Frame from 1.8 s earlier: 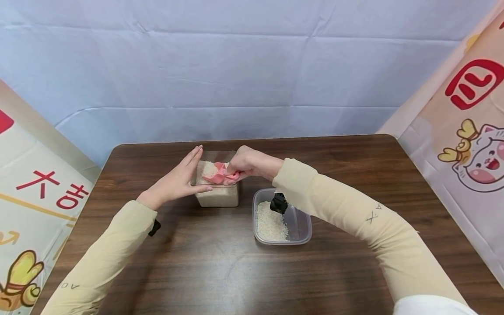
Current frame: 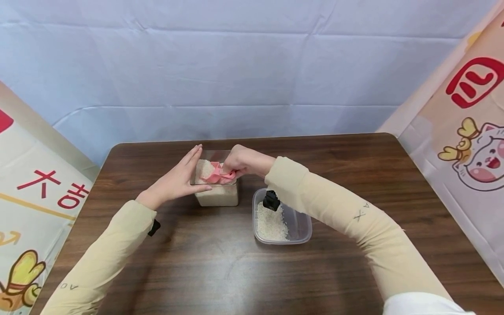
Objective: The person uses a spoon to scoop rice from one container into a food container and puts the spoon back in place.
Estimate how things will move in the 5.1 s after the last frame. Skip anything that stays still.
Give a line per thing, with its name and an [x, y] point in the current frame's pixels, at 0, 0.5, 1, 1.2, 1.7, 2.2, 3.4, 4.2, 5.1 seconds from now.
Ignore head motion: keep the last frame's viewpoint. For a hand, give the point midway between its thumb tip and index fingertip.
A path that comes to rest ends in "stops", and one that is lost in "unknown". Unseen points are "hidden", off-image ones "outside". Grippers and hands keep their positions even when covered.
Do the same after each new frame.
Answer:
pink plastic scoop: [217, 173] [216, 170] [216, 168] [216, 166] [217, 165] [219, 163] [222, 163] [225, 163] [227, 162]
right hand: [234, 172] [229, 172] [229, 168] [231, 167] [233, 166] [236, 165] [241, 167] [246, 168] [249, 167]

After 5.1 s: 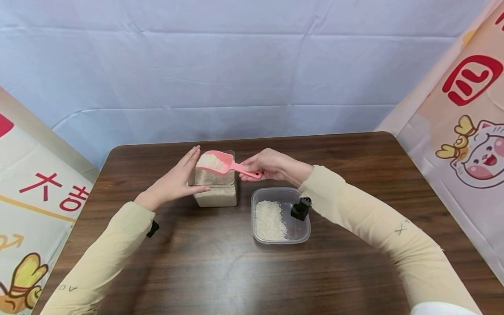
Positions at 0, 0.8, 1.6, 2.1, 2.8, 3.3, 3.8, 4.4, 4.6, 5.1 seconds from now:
pink plastic scoop: [225, 164] [230, 162] [236, 164] [242, 165] [250, 166] [254, 167] [260, 170] [267, 173] [271, 174] [277, 177]
right hand: [247, 168] [253, 165] [260, 168] [266, 169] [274, 170] [279, 171] [285, 174] [293, 178] [296, 179] [303, 182]

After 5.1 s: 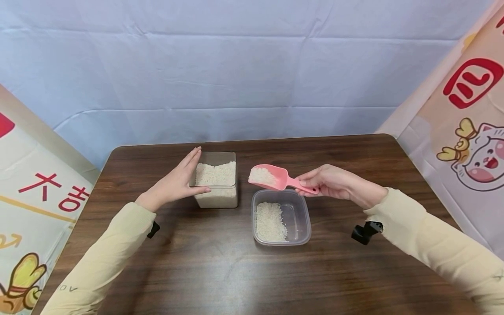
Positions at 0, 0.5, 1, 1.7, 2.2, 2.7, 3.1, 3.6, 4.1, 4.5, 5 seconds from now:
pink plastic scoop: [278, 179] [284, 183] [287, 188] [289, 197] [289, 202] [289, 206] [289, 207] stops
right hand: [304, 183] [309, 188] [310, 194] [312, 200] [312, 203] [311, 205] [311, 206] [310, 206] [309, 207] stops

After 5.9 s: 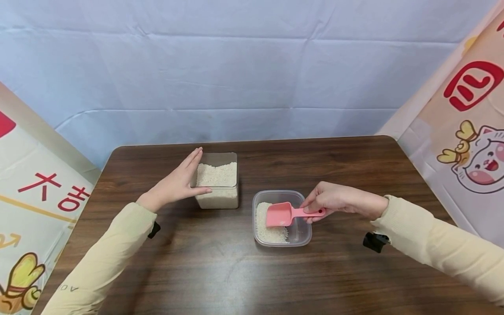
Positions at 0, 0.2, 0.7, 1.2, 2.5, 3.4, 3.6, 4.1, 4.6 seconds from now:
pink plastic scoop: [288, 214] [288, 214] [289, 216] [290, 216] [288, 207] [284, 195] [283, 193] [281, 187] [276, 182]
right hand: [308, 211] [308, 211] [307, 213] [309, 214] [310, 205] [308, 196] [308, 194] [307, 189] [302, 184]

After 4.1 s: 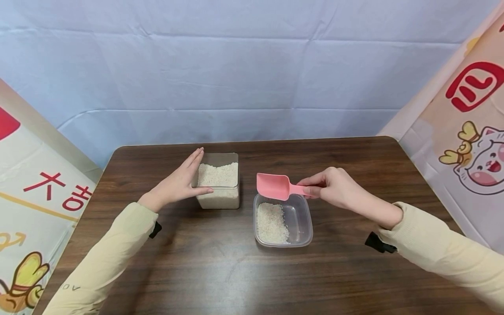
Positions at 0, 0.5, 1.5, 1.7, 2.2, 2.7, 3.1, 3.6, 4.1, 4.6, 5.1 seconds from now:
pink plastic scoop: [282, 187] [277, 182] [265, 173] [263, 171] [256, 170] [248, 168] [245, 168] [238, 168] [235, 169] [231, 171] [231, 176]
right hand: [308, 189] [302, 184] [291, 176] [288, 176] [280, 175] [271, 172] [267, 172] [260, 172] [257, 173] [253, 174] [251, 178]

